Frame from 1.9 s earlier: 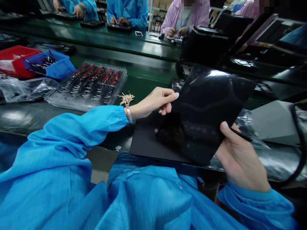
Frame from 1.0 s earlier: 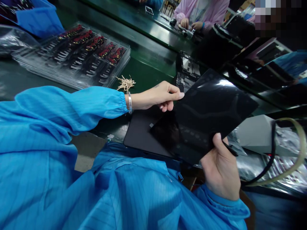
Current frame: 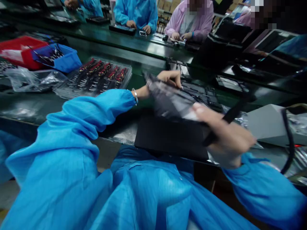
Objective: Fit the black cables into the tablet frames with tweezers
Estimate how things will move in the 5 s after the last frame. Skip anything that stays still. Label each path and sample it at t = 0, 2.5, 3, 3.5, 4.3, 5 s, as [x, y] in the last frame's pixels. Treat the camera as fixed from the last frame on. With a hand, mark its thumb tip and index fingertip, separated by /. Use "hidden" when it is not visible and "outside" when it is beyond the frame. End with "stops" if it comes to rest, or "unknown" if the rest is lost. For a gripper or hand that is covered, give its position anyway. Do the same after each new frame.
black tablet frame with screen: hidden hidden hidden [170, 128] [197, 137] [222, 160]
black tweezers: [228, 118] hidden outside [270, 149] [266, 146] outside

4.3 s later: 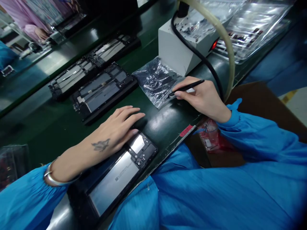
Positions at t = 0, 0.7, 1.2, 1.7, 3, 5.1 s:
black tablet frame with screen: [114, 176] [155, 171] [155, 171] [120, 159] [120, 173] [121, 173]
black tweezers: [187, 88] outside [256, 152] [78, 142] [93, 136] [32, 203]
left hand: [137, 131]/[146, 116] [268, 107]/[278, 104] [266, 111]/[290, 76] [93, 153]/[100, 141] [97, 156]/[107, 146] outside
right hand: [172, 93]/[172, 91] outside unknown

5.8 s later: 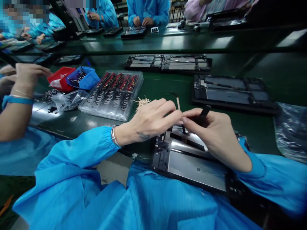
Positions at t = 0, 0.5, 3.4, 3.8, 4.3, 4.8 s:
black tweezers: [202, 115] [203, 115] [236, 129] [245, 123] [216, 121] [241, 139]
thin black flex cable: [180, 112] [178, 111] [178, 135] [203, 116] [187, 109] [199, 130]
left hand: [181, 123]/[174, 117] [160, 99]/[159, 103] [167, 147]/[160, 138] [193, 118]/[179, 125] [201, 114]/[183, 119] [182, 122]/[174, 126]
right hand: [179, 120]/[179, 122] [183, 117]/[181, 119] [199, 124]/[205, 131] [212, 113]/[204, 121] [192, 121]/[190, 123] [219, 137]/[221, 141]

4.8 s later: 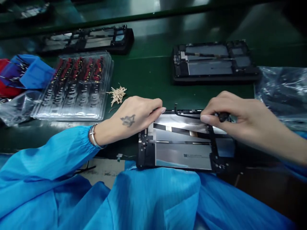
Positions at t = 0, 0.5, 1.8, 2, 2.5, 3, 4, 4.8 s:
black tablet frame with screen: [183, 139] [185, 140] [185, 141] [185, 141] [184, 143] [181, 138] hidden [222, 108]
black tweezers: [223, 117] [226, 116] [220, 117] [220, 117] [216, 117] [230, 186] hidden [301, 133]
thin black flex cable: [181, 114] [193, 119] [193, 118] [193, 118] [194, 117] [194, 116] hidden hidden
left hand: [163, 110]/[155, 115] [175, 121]/[178, 117] [171, 120]/[181, 117] [172, 121]/[182, 117] [178, 120]/[187, 116] [191, 110]/[189, 112] [238, 74]/[205, 84] [191, 83]/[168, 107]
right hand: [201, 118]/[204, 123] [204, 118]/[208, 123] [205, 118]/[209, 122] [205, 118]/[209, 122] [204, 117]/[207, 120] [260, 197]/[181, 163] unknown

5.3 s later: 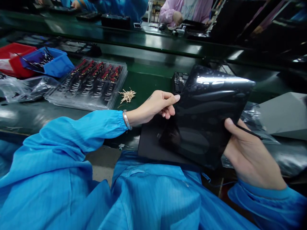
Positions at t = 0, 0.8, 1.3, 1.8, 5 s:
black tablet frame with screen: [205, 116] [218, 110] [204, 118] [245, 60] hidden
black tweezers: [248, 132] [254, 149] [246, 149] hidden [288, 143]
left hand: [191, 94]/[173, 107] [202, 89]/[172, 102] [196, 93]/[170, 103] [188, 90]/[184, 90] [183, 90]/[178, 88]
right hand: [226, 116]/[223, 113] [230, 130]/[236, 114] [223, 131]/[223, 117] unknown

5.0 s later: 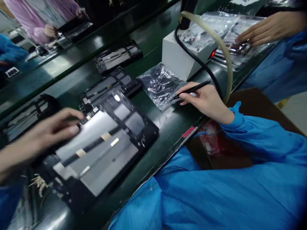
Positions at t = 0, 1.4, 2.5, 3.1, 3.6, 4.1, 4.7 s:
black tablet frame with screen: [98, 150] [118, 169] [116, 165] [170, 161] [170, 161] [129, 152] [131, 164]
black tweezers: [192, 90] [187, 92] [200, 89] outside [246, 117] [79, 133] [100, 129]
left hand: [78, 129]/[81, 123] [102, 141]/[103, 137] [98, 139]/[101, 133] [299, 89]/[291, 87] [237, 100]/[236, 84] [95, 152]/[103, 143] [96, 155]/[107, 147]
right hand: [178, 95]/[176, 95] [173, 97]/[171, 95] [187, 92]/[184, 94] outside unknown

